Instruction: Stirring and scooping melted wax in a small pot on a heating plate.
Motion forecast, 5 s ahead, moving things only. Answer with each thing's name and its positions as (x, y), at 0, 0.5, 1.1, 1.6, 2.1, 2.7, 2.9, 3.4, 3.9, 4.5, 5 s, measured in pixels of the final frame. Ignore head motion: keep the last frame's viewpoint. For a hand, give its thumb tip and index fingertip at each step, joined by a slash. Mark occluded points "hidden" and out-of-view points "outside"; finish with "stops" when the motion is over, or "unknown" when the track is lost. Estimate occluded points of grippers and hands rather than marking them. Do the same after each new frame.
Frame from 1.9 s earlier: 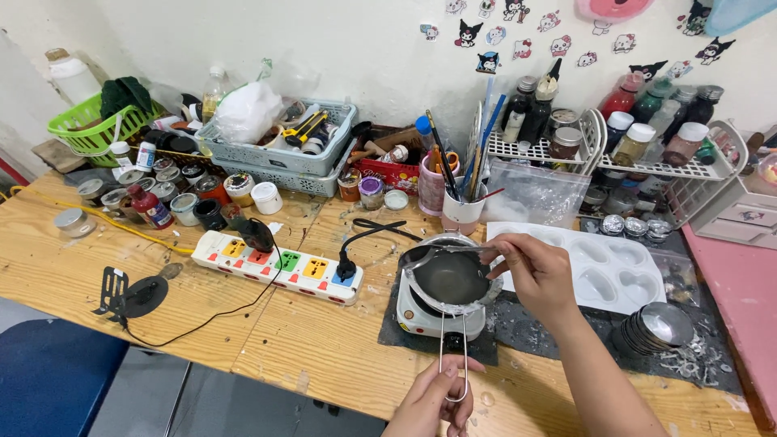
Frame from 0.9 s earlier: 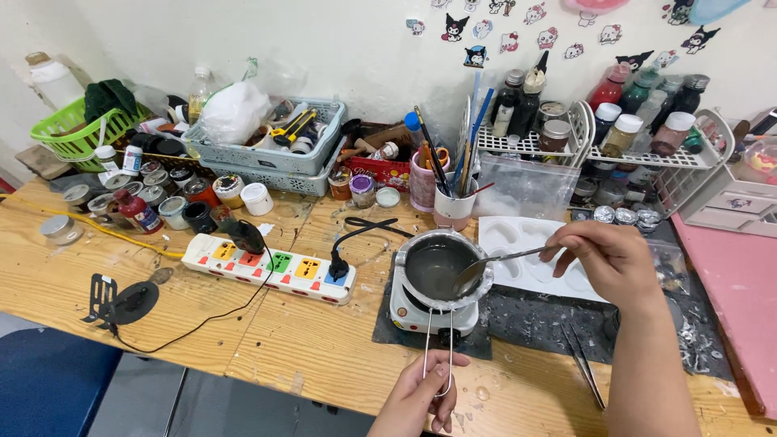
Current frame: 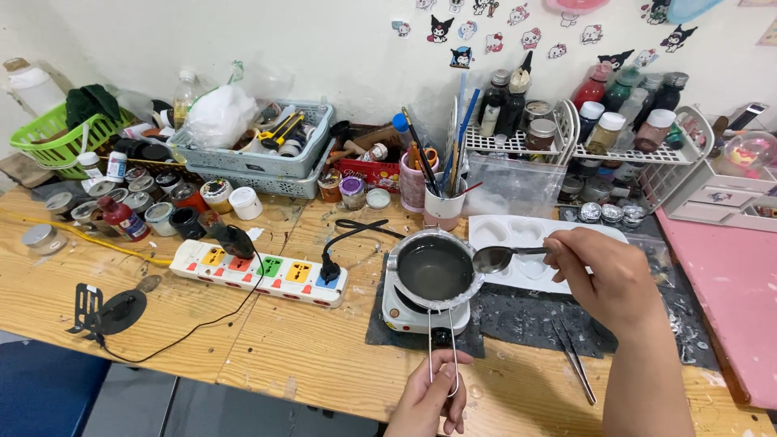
metal spoon: (510, 254) (501, 235) (510, 251) (455, 250) (461, 259) (457, 262) (442, 274) (444, 273) (447, 269) (443, 269) (453, 265)
left hand: (451, 364)/(469, 365) (449, 364)/(466, 366) (447, 363)/(465, 367) (435, 371)/(446, 367) (417, 371)/(429, 363) (426, 372)/(436, 366) stops
right hand: (553, 245)/(553, 238) (558, 220)/(549, 222) (579, 237)/(567, 239) (470, 250)/(468, 242) (484, 256)/(483, 246) (488, 269)/(485, 259) (480, 285)/(472, 276) (483, 292)/(477, 281) (485, 296)/(475, 279) (488, 299)/(474, 280) (494, 291)/(487, 277)

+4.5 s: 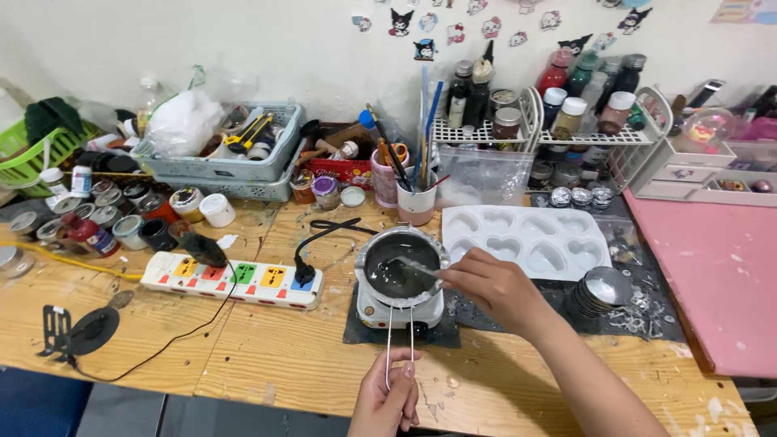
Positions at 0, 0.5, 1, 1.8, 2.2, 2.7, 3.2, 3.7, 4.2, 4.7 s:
metal spoon: (415, 265) (424, 260) (431, 261) (438, 274) stops
metal tweezers: hidden hidden hidden (549, 340) (553, 334) (516, 338) (521, 345) (530, 349) (537, 342) (552, 334)
left hand: (410, 367)/(420, 358) (407, 368)/(417, 358) (408, 368)/(418, 358) (414, 369)/(427, 362) (415, 368)/(430, 365) (414, 369)/(427, 363) (405, 365)/(422, 363) (402, 357)/(422, 355) (522, 352)/(521, 335) (528, 351)/(526, 317)
right hand: (457, 291)/(442, 274) (462, 284)/(454, 271) (467, 283)/(463, 269) (544, 340)/(561, 339) (557, 345)/(567, 345) (525, 331)/(540, 317) (515, 332)/(531, 326) (521, 333)/(533, 329) (530, 326)/(541, 326) (542, 325)/(550, 321)

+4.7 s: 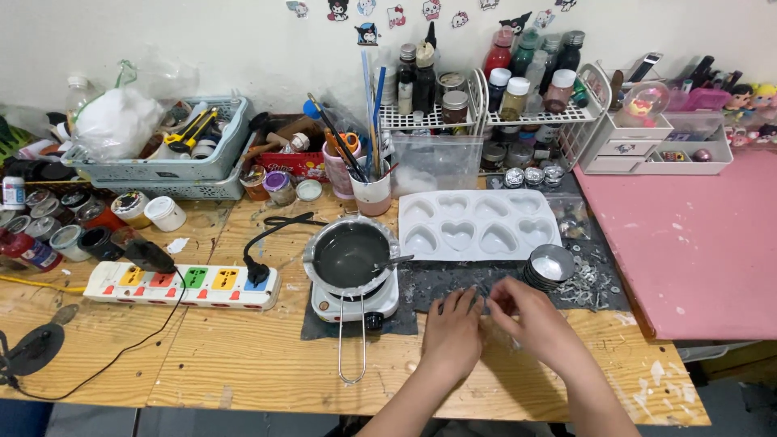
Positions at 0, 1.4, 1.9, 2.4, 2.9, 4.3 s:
metal spoon: (388, 263) (374, 241) (389, 239) (400, 238) (421, 255) (465, 301)
metal tweezers: (493, 313) (455, 278) stops
left hand: (480, 331)/(477, 298) (421, 361)/(431, 353) (369, 342)/(402, 367) (367, 343)/(388, 372) (363, 342)/(383, 375) (412, 365)/(417, 383)
right hand: (489, 305)/(496, 300) (411, 259)/(398, 249) (433, 254)/(421, 247) (444, 257)/(434, 251) (477, 284)/(461, 273) (532, 324)/(501, 300)

